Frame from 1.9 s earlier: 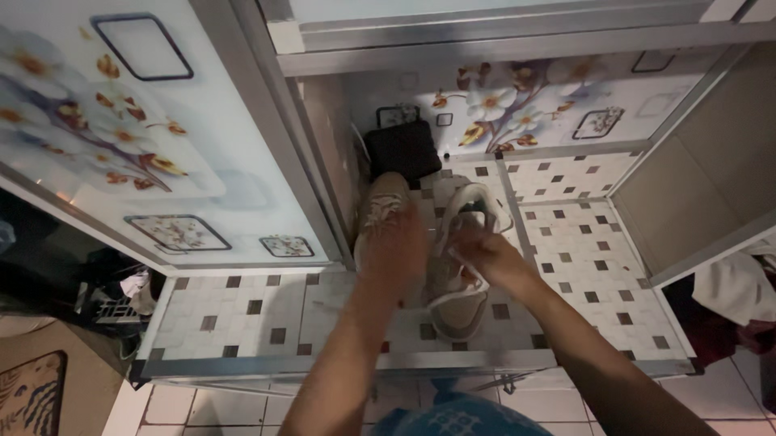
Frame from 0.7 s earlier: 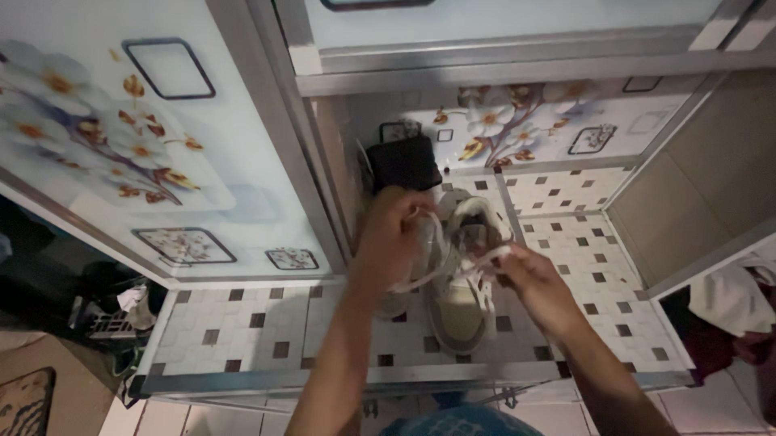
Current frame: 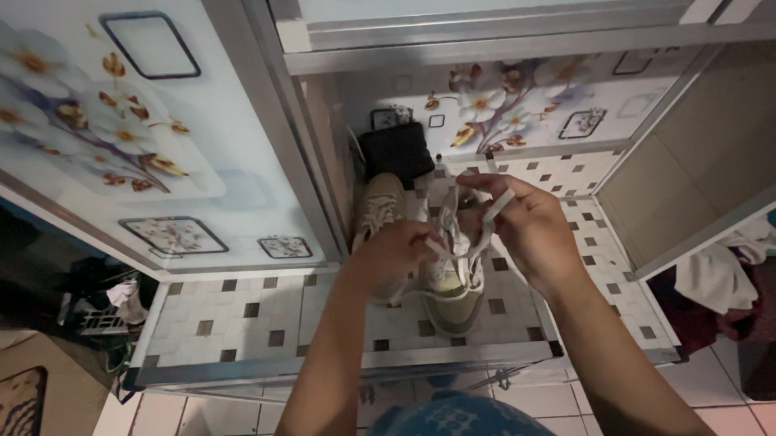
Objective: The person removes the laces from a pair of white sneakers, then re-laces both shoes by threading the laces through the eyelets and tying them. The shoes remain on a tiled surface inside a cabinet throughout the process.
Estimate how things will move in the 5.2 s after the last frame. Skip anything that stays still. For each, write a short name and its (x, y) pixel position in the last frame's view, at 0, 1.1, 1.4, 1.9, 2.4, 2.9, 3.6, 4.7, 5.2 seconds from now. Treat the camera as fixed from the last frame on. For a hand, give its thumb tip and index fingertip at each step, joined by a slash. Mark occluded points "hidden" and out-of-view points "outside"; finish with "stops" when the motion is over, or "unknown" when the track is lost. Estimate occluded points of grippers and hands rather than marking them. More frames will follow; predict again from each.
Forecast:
white shoelace: (463, 248) (457, 233) (461, 237) (432, 257) (447, 273) (477, 265) (445, 275) (448, 280) (452, 285)
left hand: (434, 254)/(438, 252) (422, 178)/(432, 181) (436, 175)/(447, 180) (394, 186)/(406, 199) (412, 204)/(419, 204) (469, 281)/(490, 283) (438, 257)/(437, 261) (426, 269)/(424, 273) (457, 290)/(436, 274)
right hand: (491, 186)/(464, 183) (544, 204)/(520, 185) (524, 209)/(507, 196) (467, 259)/(478, 253) (520, 182)/(505, 201) (494, 223)/(484, 218) (439, 262)/(441, 250) (451, 266)/(442, 270) (451, 273)/(444, 273)

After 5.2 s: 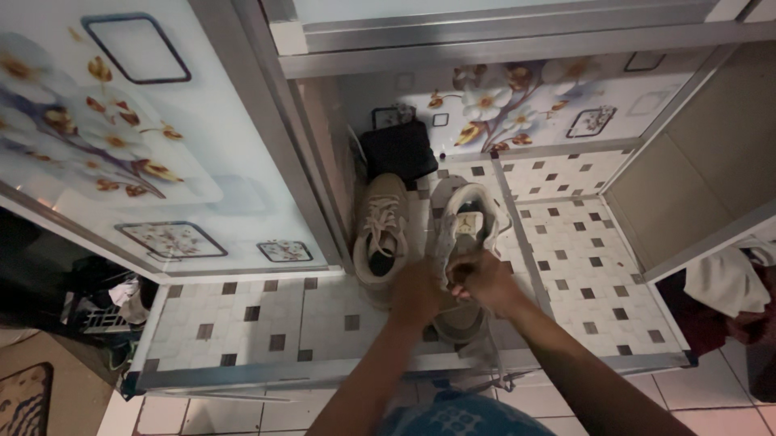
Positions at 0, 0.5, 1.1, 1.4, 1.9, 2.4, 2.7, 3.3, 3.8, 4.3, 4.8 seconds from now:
white and beige sneaker: (467, 263) (465, 262) (467, 259) (470, 247) (474, 250) (476, 252) (470, 255) (469, 263) stops
white shoelace: (457, 288) (456, 283) (487, 346) (493, 337) (493, 246) (474, 291) (472, 304) (481, 221) (463, 272) (478, 265) (486, 261)
left hand: (463, 293)/(440, 277) (437, 272)/(436, 263) (448, 284)/(453, 248) (476, 292)/(451, 250) (474, 291)/(453, 249) (465, 283)/(453, 250) (466, 290)/(446, 251) (467, 298)/(446, 260) (468, 299)/(448, 257) (481, 296)/(448, 257) (477, 298)/(443, 254)
right hand: (457, 276)/(449, 276) (457, 278)/(446, 274) (457, 278)/(454, 267) (472, 275)/(469, 262) (544, 172)/(548, 167) (471, 260)/(471, 260) (463, 259)/(460, 254) (549, 113)/(557, 106) (460, 263)/(453, 265) (486, 255)/(499, 272) (502, 218)/(498, 228)

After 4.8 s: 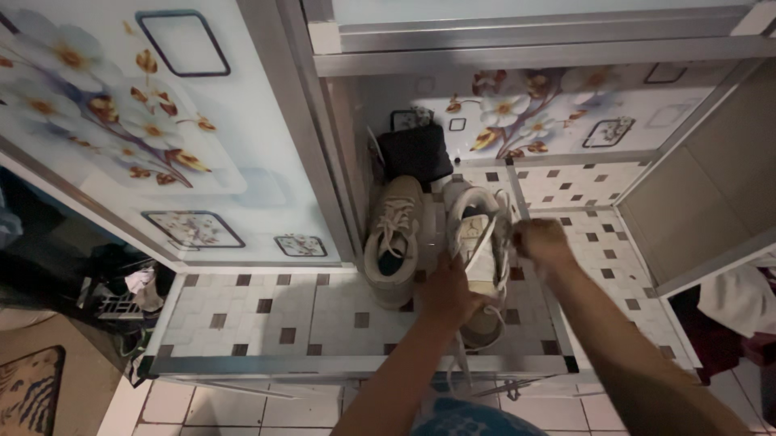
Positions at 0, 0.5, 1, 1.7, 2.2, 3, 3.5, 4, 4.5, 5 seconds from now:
white shoelace: (498, 266) (534, 234) (493, 272) (489, 272) (496, 264) (504, 281) (508, 258) (507, 241) (510, 226) (485, 272)
right hand: (516, 225)/(512, 234) (643, 83)/(635, 80) (486, 261)/(510, 282) (475, 234)/(469, 227) (502, 289)/(517, 293) (518, 255)/(514, 283) (533, 203)/(530, 202) (562, 177)/(555, 180) (467, 249)/(464, 243) (477, 243)/(472, 233)

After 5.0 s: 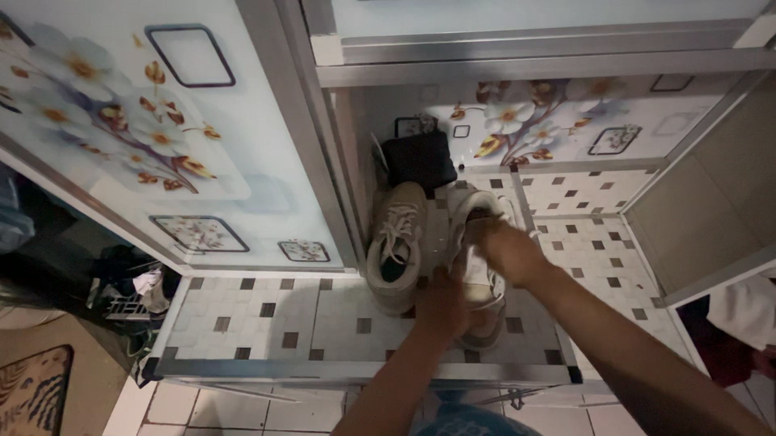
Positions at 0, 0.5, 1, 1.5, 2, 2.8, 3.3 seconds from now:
white and beige sneaker: (480, 270) (489, 273) (495, 267) (490, 266) (494, 264) (501, 298) (501, 298)
white shoelace: (491, 276) (501, 267) (513, 250) (503, 246) (519, 220) (517, 196) (638, 10)
left hand: (491, 318)/(459, 260) (489, 322)/(461, 260) (494, 322)/(461, 255) (494, 316)/(465, 262) (499, 324)/(467, 263) (513, 81)/(539, 94) outside
right hand: (483, 247)/(479, 236) (495, 245)/(501, 236) (533, 244)/(521, 242) (516, 241)/(506, 259) (557, 152)/(544, 147) (523, 186)/(518, 220) outside

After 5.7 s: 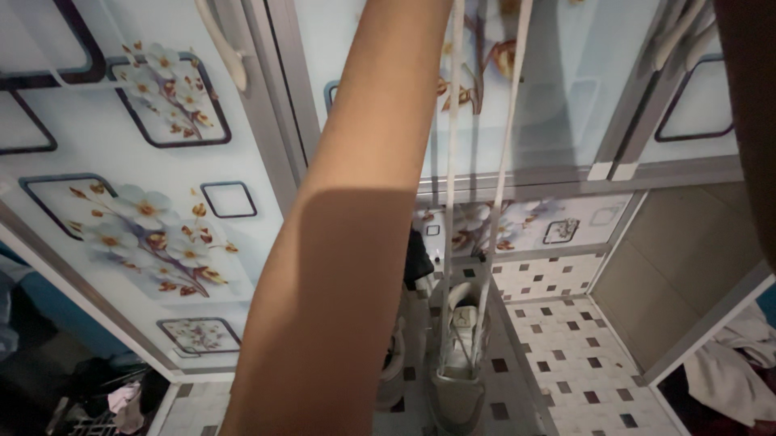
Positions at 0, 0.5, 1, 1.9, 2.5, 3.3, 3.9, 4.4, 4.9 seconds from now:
white shoelace: hidden hidden (483, 200) (468, 361) (467, 363) (474, 332) (462, 325) (463, 326) (459, 351)

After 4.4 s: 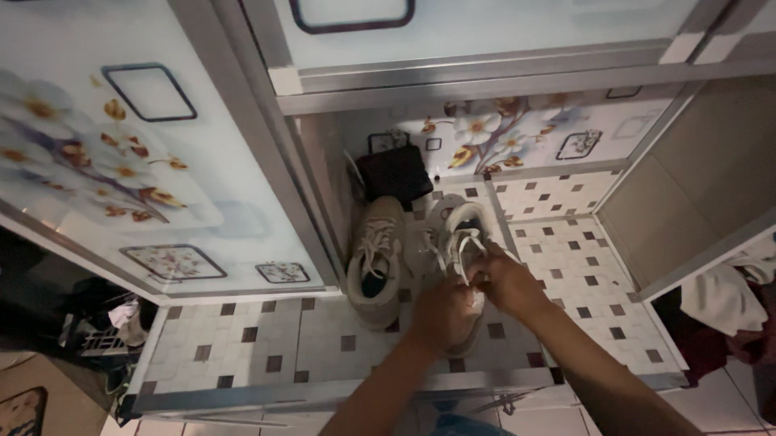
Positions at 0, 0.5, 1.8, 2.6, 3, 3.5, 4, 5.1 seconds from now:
white and beige sneaker: (463, 277) (464, 282) (444, 274) (455, 284) (456, 283) (452, 283) (455, 283) (464, 289)
white shoelace: (463, 257) (458, 284) (440, 269) (436, 282) (441, 285) (435, 274) (424, 271) (440, 257)
left hand: (473, 308)/(465, 304) (436, 321)/(440, 318) (432, 244)/(427, 255) (425, 252)/(428, 251) (428, 237)/(429, 240) (420, 219)/(423, 222) (390, 212)/(395, 215) (418, 171)/(425, 154)
right hand: (475, 288)/(470, 279) (480, 283)/(481, 284) (457, 284)/(436, 254) (438, 305)/(438, 297) (438, 303)/(441, 290) (442, 303)/(444, 293) (440, 295)/(440, 288) (450, 286)/(447, 281)

